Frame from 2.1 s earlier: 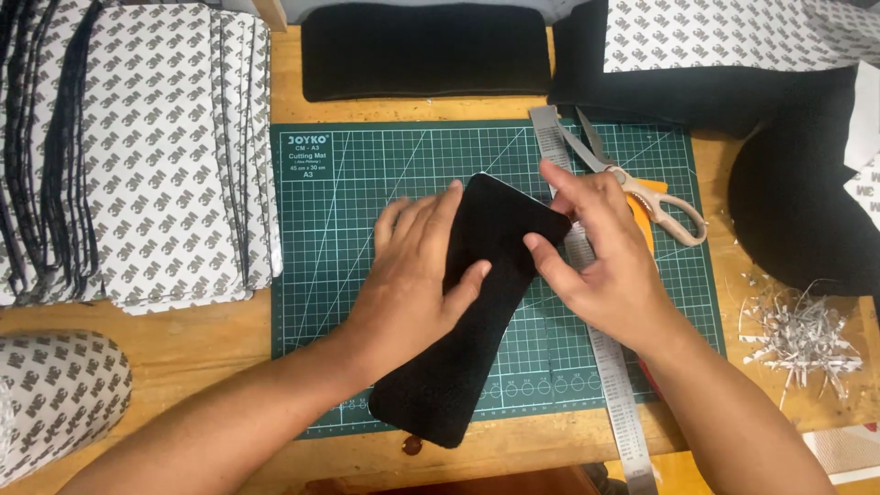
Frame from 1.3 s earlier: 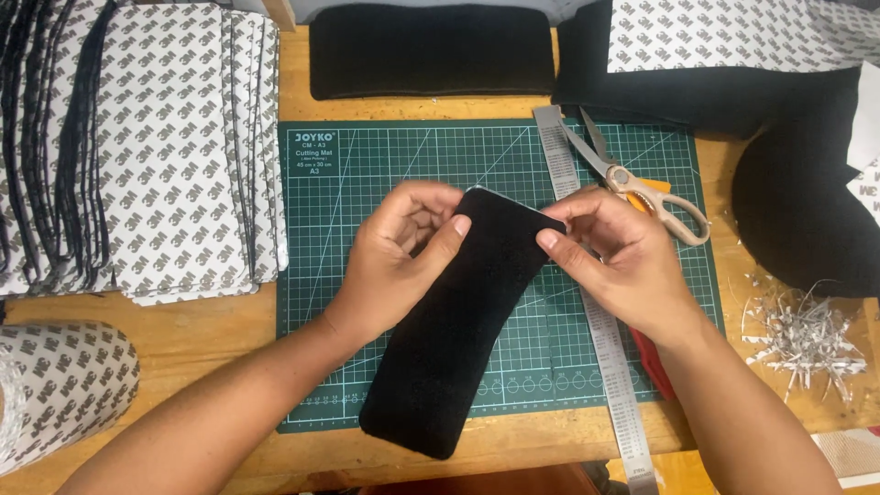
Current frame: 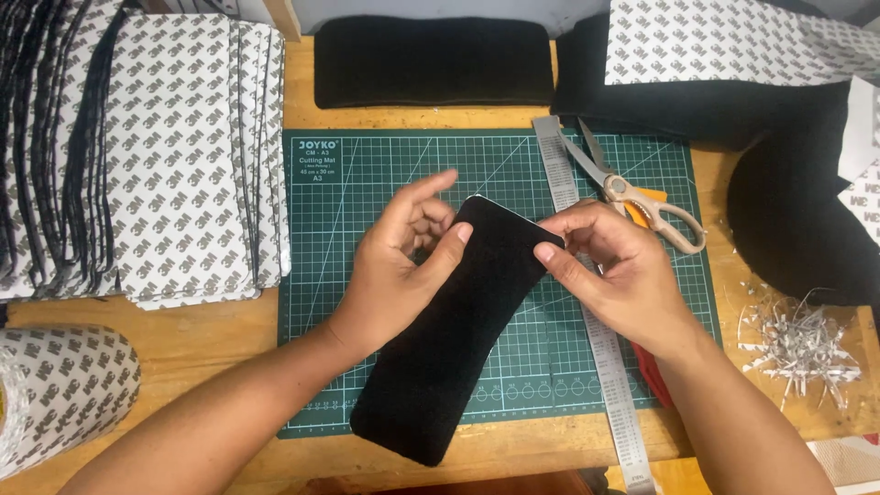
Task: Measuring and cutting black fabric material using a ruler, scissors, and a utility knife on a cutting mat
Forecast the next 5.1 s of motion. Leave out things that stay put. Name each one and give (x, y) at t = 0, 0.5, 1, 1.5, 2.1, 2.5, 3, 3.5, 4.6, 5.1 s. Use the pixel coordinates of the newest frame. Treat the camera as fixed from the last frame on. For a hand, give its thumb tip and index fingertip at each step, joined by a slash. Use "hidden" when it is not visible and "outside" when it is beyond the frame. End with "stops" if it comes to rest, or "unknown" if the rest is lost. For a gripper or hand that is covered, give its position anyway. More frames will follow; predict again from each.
black rounded fabric piece: (454, 330) (456, 354) (476, 370) (551, 238) (492, 175) (481, 168) (516, 308) (476, 223) (465, 234) (458, 229)
left hand: (463, 235)/(453, 174) (485, 268)/(491, 252) (514, 292)/(521, 282) (478, 285)/(463, 317) (464, 231)/(474, 203) (454, 217)/(440, 243) (472, 251)/(525, 275) (477, 250)/(473, 216) (481, 254)/(483, 234) (470, 241)/(471, 219)
right hand: (543, 253)/(539, 234) (549, 284)/(541, 275) (576, 315)/(555, 266) (666, 238)/(673, 230) (592, 268)/(597, 246) (587, 258)/(588, 230) (617, 217)/(628, 173) (542, 301)/(537, 268) (546, 278)/(550, 279) (699, 207)/(698, 189)

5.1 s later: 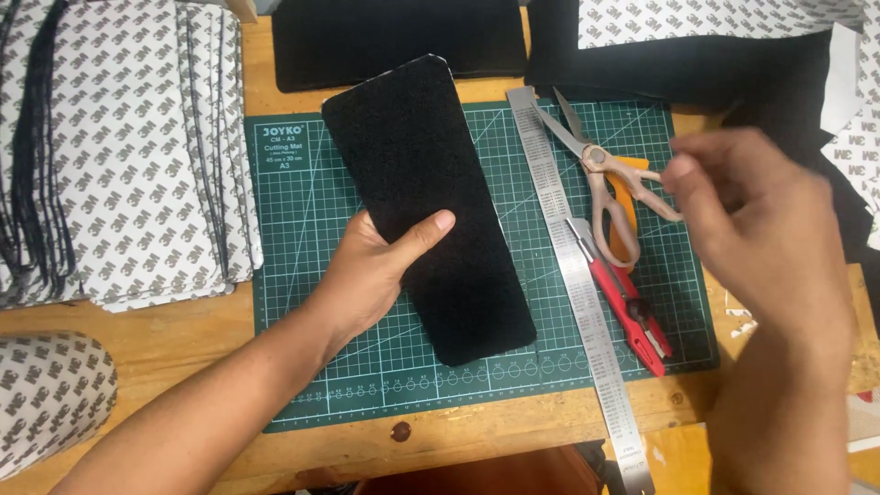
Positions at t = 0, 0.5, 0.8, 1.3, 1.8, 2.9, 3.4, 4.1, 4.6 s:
black rounded fabric piece: (435, 209) (431, 209) (427, 202) (433, 220) (448, 266) (452, 259) stops
steel ruler: (580, 292) (580, 292) (580, 292) (580, 292) (580, 292) (580, 292) (577, 283) (522, 314) (488, 298)
red utility knife: (622, 298) (622, 298) (622, 298) (622, 298) (620, 293) (664, 291) (666, 433) (624, 489) (552, 466)
left hand: (446, 220)/(447, 197) (445, 225)/(441, 193) (443, 225)/(442, 197) (441, 217)/(434, 194) (452, 238)/(383, 157) (482, 291)/(486, 249) (482, 289)/(486, 244) (467, 257)/(471, 217) (498, 283)/(492, 220)
right hand: (679, 170)/(678, 151) (616, 236)/(628, 173) (622, 231)/(626, 176) (615, 274)/(627, 218) (613, 346)/(629, 302) (676, 342)/(689, 299) (632, 447)/(657, 448) outside (517, 478)/(528, 457)

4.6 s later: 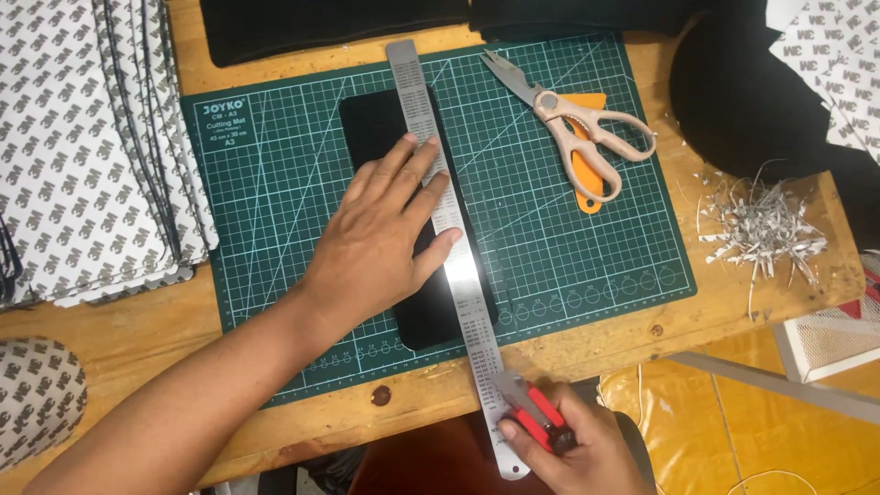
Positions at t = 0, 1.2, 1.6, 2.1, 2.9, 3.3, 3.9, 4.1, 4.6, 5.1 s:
red utility knife: (540, 417) (592, 390) (581, 326) (569, 287) (564, 283) (565, 286) (535, 277) (507, 261) (493, 243) (486, 237)
right hand: (506, 432)/(517, 411) (572, 425)/(575, 396) (582, 380)/(583, 310) (575, 337)/(583, 265) (565, 331)/(580, 263) (564, 331)/(579, 264) (534, 328)/(552, 253) (507, 320)/(519, 240) (496, 293)/(505, 220) (489, 287)/(497, 213)

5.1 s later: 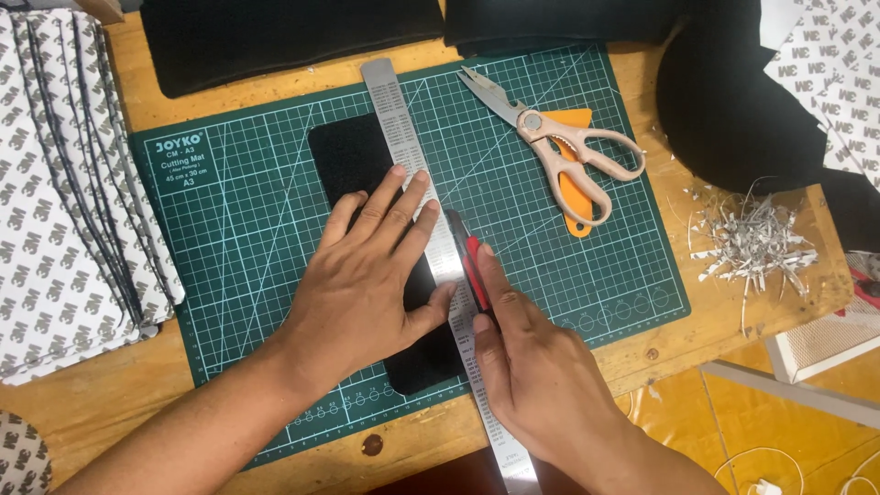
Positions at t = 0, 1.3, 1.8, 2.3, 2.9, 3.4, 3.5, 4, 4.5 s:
red utility knife: (476, 275) (518, 287) (505, 291) (475, 280) (464, 260) (466, 262) (470, 269) (493, 316) (470, 273)
right hand: (481, 329)/(485, 248) (521, 334)/(530, 253) (509, 345)/(521, 257) (476, 333)/(484, 249) (465, 331)/(468, 248) (466, 349)/(469, 270) (466, 361)/(473, 275) (494, 391)/(506, 301) (470, 329)/(476, 248)

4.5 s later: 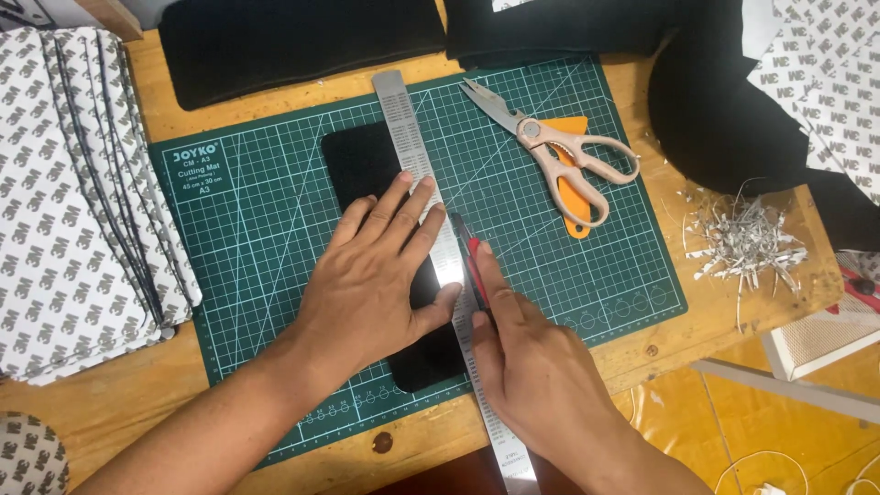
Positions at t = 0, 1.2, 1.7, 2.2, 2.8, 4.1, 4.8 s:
red utility knife: (476, 272) (472, 270) (484, 293) (499, 297) (487, 302) (541, 216) (560, 235)
right hand: (477, 326)/(481, 248) (471, 356)/(477, 277) (485, 381)/(486, 304) (498, 360)/(508, 276) (488, 358)/(493, 278) (545, 258)/(543, 202) (468, 236)/(479, 242)

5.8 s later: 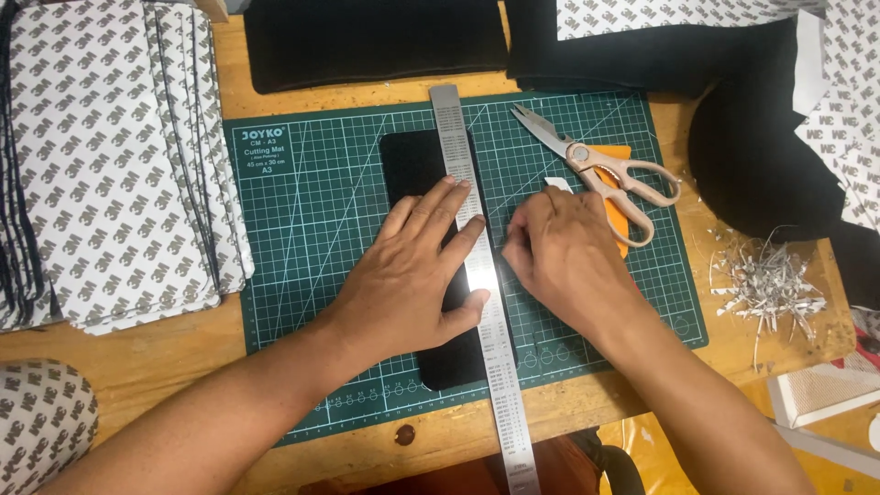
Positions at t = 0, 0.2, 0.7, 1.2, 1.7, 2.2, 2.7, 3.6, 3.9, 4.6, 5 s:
black rounded fabric piece: (445, 258) (445, 258) (445, 258) (445, 258) (445, 258) (446, 263) (452, 267) (490, 272) (469, 256) (447, 238) (444, 236)
steel ruler: (484, 290) (484, 290) (484, 290) (484, 290) (476, 294) (526, 270) (541, 263) stops
left hand: (485, 294)/(482, 222) (486, 294)/(484, 222) (487, 296)/(485, 221) (487, 294)/(482, 220) (459, 242)/(446, 197) (448, 242)/(411, 165) (463, 233)/(418, 161) (424, 195)/(410, 168) (455, 238)/(460, 219) (445, 225)/(440, 201) (438, 213)/(427, 178)
right hand: (514, 230)/(524, 230) (514, 217)/(528, 216) (542, 213)/(555, 204) (711, 254)/(714, 252) (493, 445)/(505, 362) (577, 377)/(580, 329) (591, 362)/(608, 316) (549, 317)/(553, 294) (566, 255)/(541, 252) (620, 203)/(613, 166) (614, 207)/(622, 167)

